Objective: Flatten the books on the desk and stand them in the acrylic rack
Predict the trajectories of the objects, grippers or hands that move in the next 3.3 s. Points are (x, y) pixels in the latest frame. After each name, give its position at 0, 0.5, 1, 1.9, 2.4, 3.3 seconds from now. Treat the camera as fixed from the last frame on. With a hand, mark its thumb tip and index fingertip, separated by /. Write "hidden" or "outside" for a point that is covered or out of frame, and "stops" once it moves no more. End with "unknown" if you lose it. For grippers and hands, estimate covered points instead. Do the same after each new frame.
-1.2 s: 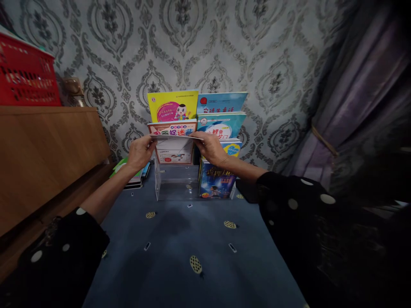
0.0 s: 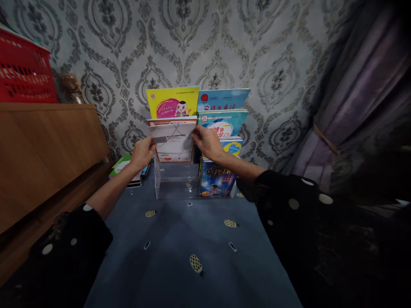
left hand: (155, 145)/(156, 143) (156, 148)/(158, 144) (157, 148)/(157, 147) (156, 146)/(155, 145) (135, 162)/(135, 159) (135, 176)/(136, 173)
right hand: (194, 135)/(190, 135) (193, 139)/(190, 140) (194, 140)/(191, 142) (194, 140)/(191, 143) (187, 175)/(188, 183) (178, 226)/(175, 230)

